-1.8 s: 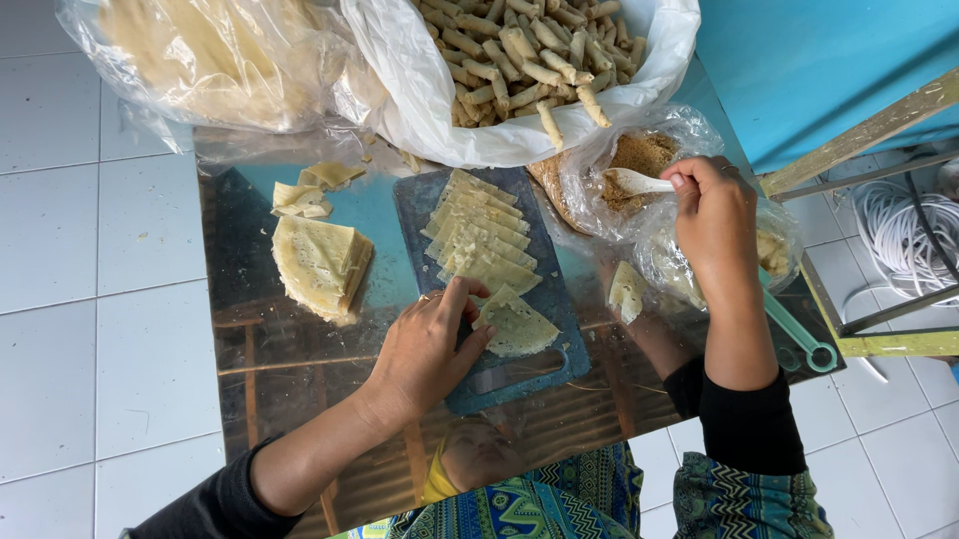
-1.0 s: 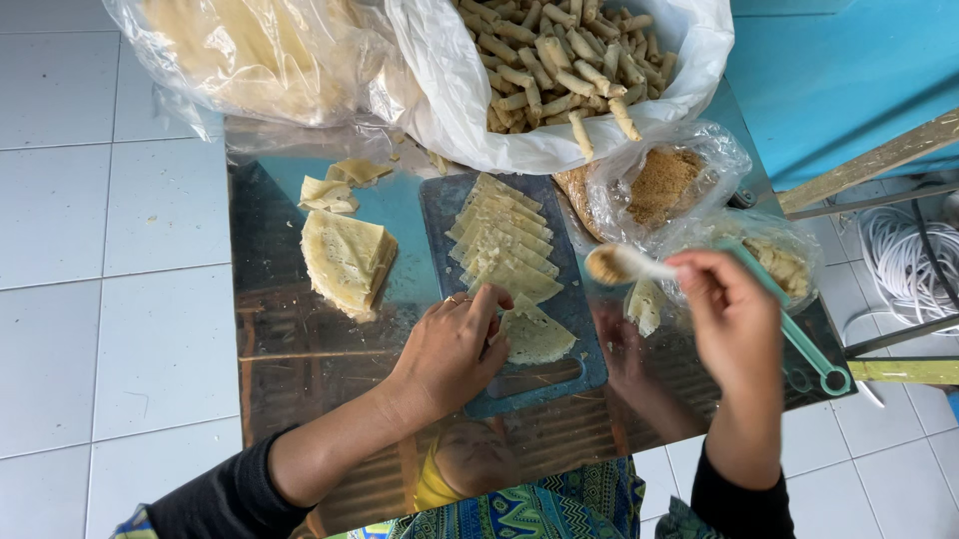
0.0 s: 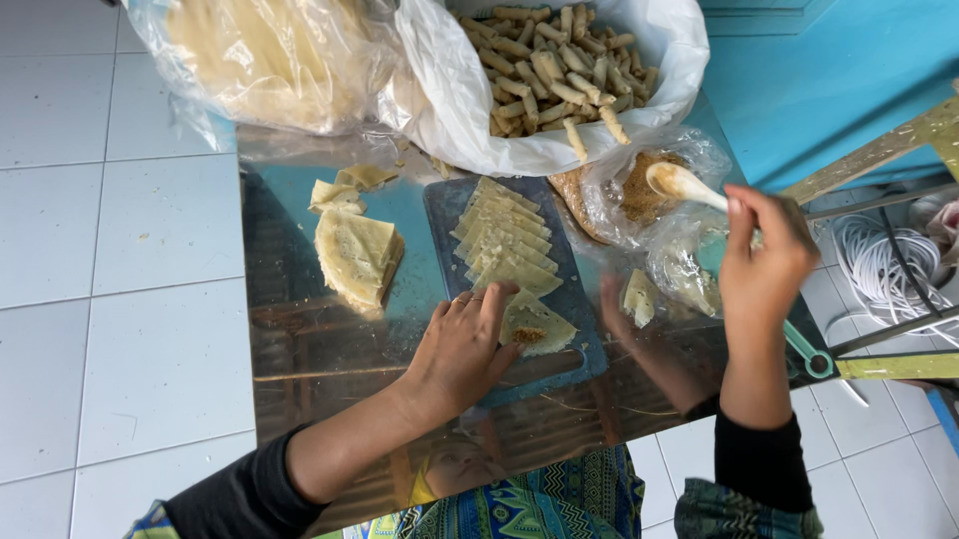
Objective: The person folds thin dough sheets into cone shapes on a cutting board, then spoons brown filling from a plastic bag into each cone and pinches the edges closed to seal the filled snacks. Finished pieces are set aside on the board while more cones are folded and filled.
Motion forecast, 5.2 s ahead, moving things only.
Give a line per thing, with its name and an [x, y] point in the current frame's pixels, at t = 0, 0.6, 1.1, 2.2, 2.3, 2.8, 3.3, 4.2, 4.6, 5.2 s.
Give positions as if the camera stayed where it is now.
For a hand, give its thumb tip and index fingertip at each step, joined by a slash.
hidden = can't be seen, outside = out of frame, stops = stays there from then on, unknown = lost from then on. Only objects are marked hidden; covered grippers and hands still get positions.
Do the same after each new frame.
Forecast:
white plastic spoon: [691, 187] [669, 192] stops
thin dough wrapper: [536, 325] [528, 328] [532, 328] [524, 328] [522, 327] [519, 327] [517, 322] [527, 318] [533, 319] [562, 224]
left hand: [515, 348]/[510, 289] [502, 364]/[506, 329] [507, 341]/[507, 334] [514, 340]/[502, 336] [513, 337]/[498, 333] [509, 335]/[496, 330] [509, 342]/[499, 326] [527, 330]/[511, 317] [529, 331]/[516, 311] [538, 332]/[525, 250]
right hand: [733, 201]/[729, 193] [555, 351]/[567, 333] [546, 366]/[545, 336] [544, 337]/[546, 325] [537, 333]/[551, 321] [540, 338]/[540, 326] [544, 338]/[534, 320] [540, 333]/[530, 314] [543, 322]/[545, 305] [586, 217]/[578, 213]

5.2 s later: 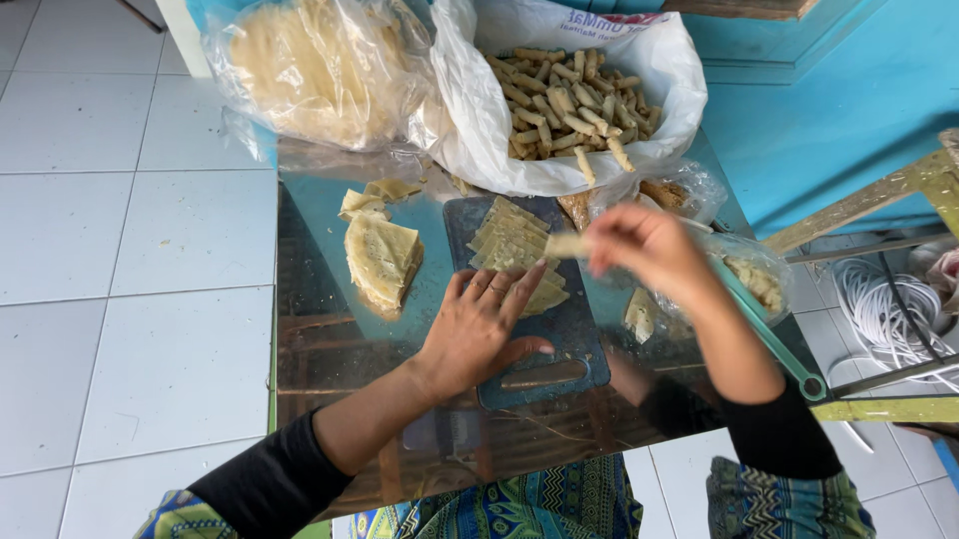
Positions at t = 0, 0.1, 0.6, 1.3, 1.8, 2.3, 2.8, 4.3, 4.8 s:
white plastic spoon: [671, 218] [671, 218] [671, 218] [671, 218] [656, 217] [656, 218] [646, 225] [564, 328] [578, 329]
thin dough wrapper: [569, 246] [613, 123] hidden hidden hidden hidden hidden hidden hidden
thin dough wrapper: [538, 293] [538, 293] [517, 290] [590, 253] [542, 331] stops
left hand: [543, 346]/[534, 267] [528, 327]/[533, 270] [475, 288]/[479, 269] [479, 291]/[481, 277] [515, 347]/[495, 328] [502, 336]/[494, 321] [512, 340]/[502, 319] [529, 361]/[516, 312] [533, 354]/[515, 301]
right hand: [592, 240]/[585, 236] [647, 166]/[648, 143] [518, 334]/[515, 315] [577, 259]/[572, 253] [653, 234]/[667, 218] [652, 232]/[657, 222] [655, 233]/[648, 221] [583, 383]/[591, 344] [604, 339]/[596, 327]

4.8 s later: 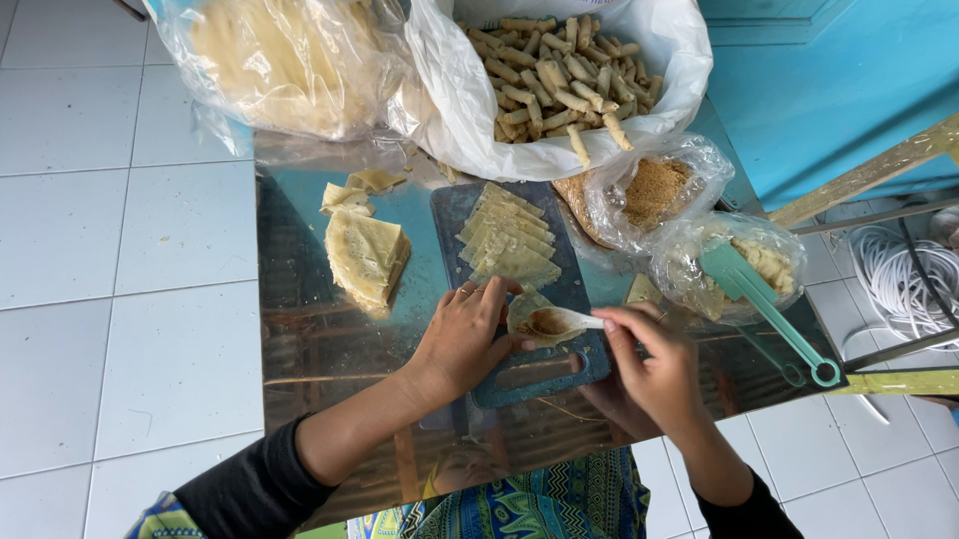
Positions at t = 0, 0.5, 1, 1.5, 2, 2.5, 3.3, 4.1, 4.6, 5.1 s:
white plastic spoon: [575, 320] [662, 206] stops
left hand: [533, 344]/[513, 289] [514, 343]/[514, 296] [513, 355]/[515, 342] [511, 356]/[515, 348] [523, 351]/[513, 339] [519, 340]/[518, 331] [534, 346]/[519, 334] [523, 340]/[514, 336] [522, 342]/[515, 337] [526, 338]/[520, 330]
right hand: [606, 326]/[598, 313] [623, 245]/[633, 240] [555, 337]/[567, 326] [545, 350]/[541, 335] [542, 350]/[537, 334] [550, 347]/[539, 329] [553, 334]/[550, 320] [558, 337]/[540, 317] [552, 350]/[535, 322] [554, 347]/[546, 308]

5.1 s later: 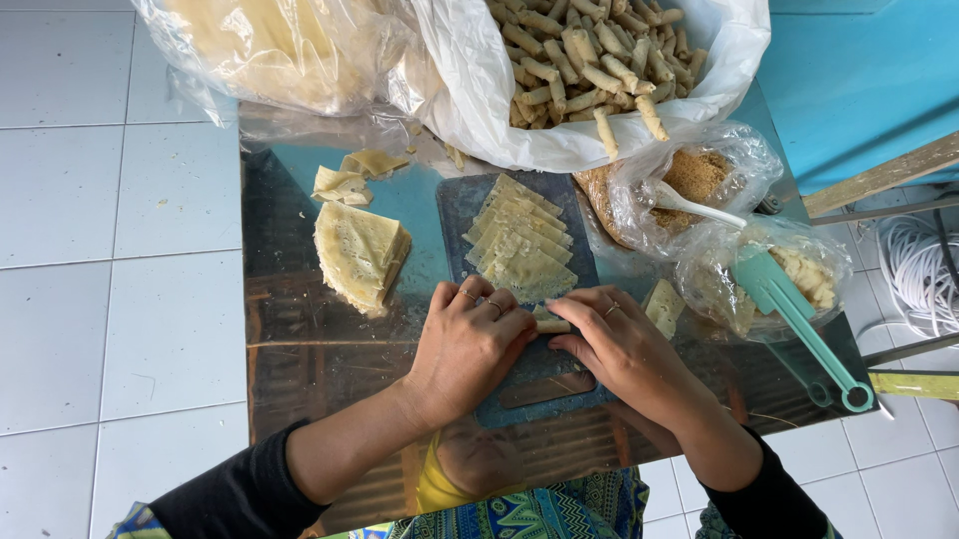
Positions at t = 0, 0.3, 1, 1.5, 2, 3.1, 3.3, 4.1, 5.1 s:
white plastic spoon: [695, 207] [695, 207] [695, 207] [695, 207] [695, 207] [695, 207] [695, 207] [679, 202] [672, 210]
thin dough wrapper: [548, 322] [543, 318] [547, 289] hidden hidden hidden hidden hidden hidden
thin dough wrapper: [535, 277] [535, 277] [535, 277] [535, 277] [546, 254] [555, 298] [549, 300] [550, 311] [550, 311]
left hand: [531, 333]/[526, 325] [529, 325]/[515, 316] [492, 265]/[500, 251] [478, 254]/[482, 225] [483, 264]/[482, 230] [523, 299]/[506, 285] [524, 302]/[508, 289] [512, 305]/[503, 279] [510, 336]/[505, 293]
right hand: [560, 344]/[554, 304] [563, 328]/[554, 277] [574, 293]/[556, 234] [533, 261]/[522, 199] [564, 238]/[586, 193] [596, 291]/[565, 275] [589, 304]/[557, 284] [685, 225]/[692, 204] [684, 211]/[683, 204]

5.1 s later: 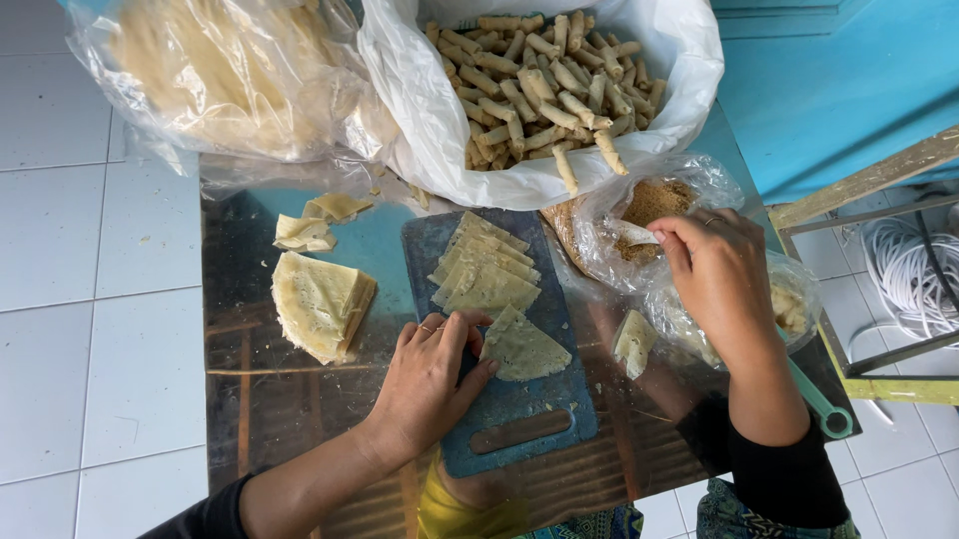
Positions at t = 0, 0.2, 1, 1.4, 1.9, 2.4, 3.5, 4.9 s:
white plastic spoon: [644, 235] [654, 228] [660, 228] [661, 239] [543, 334] [537, 342] [662, 235] [662, 235]
left hand: [491, 368]/[484, 325] [490, 365]/[483, 321] [484, 364]/[478, 325] [498, 371]/[487, 319] [500, 373]/[493, 322] [494, 370]/[491, 321] [492, 378]/[498, 353] [497, 379]/[505, 368]
right hand: [659, 234]/[658, 227] [671, 228]/[671, 221] [684, 222]/[679, 218] [702, 234]/[698, 228] [579, 343]/[569, 323] [588, 358]/[572, 340] [548, 368]/[563, 345] [544, 378]/[544, 352]

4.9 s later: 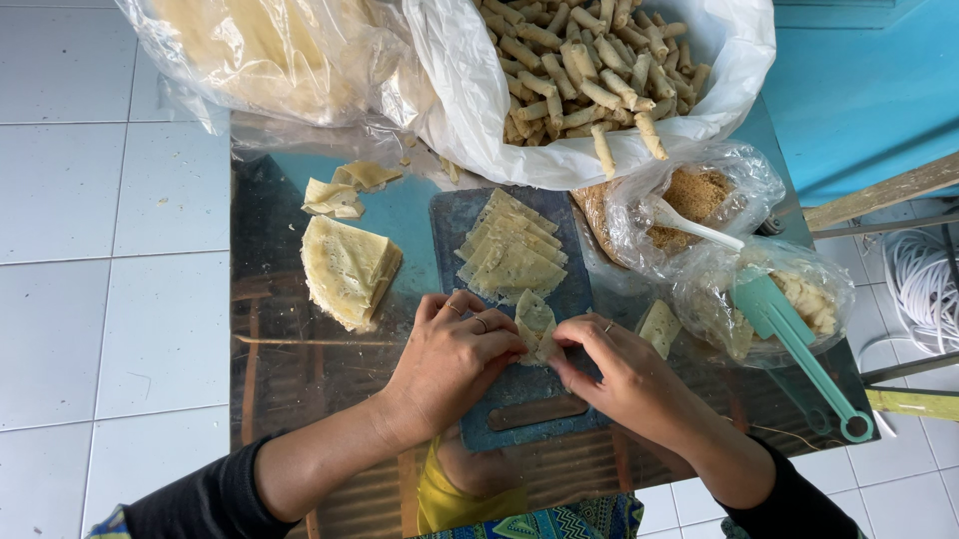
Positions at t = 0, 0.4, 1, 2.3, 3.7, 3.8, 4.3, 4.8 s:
thin dough wrapper: [535, 328] [534, 329] [533, 328] [531, 324] [527, 323] [526, 320] [573, 206] hidden
left hand: [510, 360]/[518, 350] [507, 359]/[516, 349] [509, 355]/[516, 344] [520, 342]/[503, 338] [515, 322]/[500, 295] [515, 311]/[505, 285] [481, 268]/[478, 237] [470, 256]/[475, 224]
right hand: [557, 363]/[559, 336] [563, 357]/[564, 333] [538, 379]/[538, 345] [544, 341]/[561, 331] [553, 327]/[539, 315] [557, 328]/[537, 310] [607, 211]/[608, 203] [509, 291]/[504, 276]

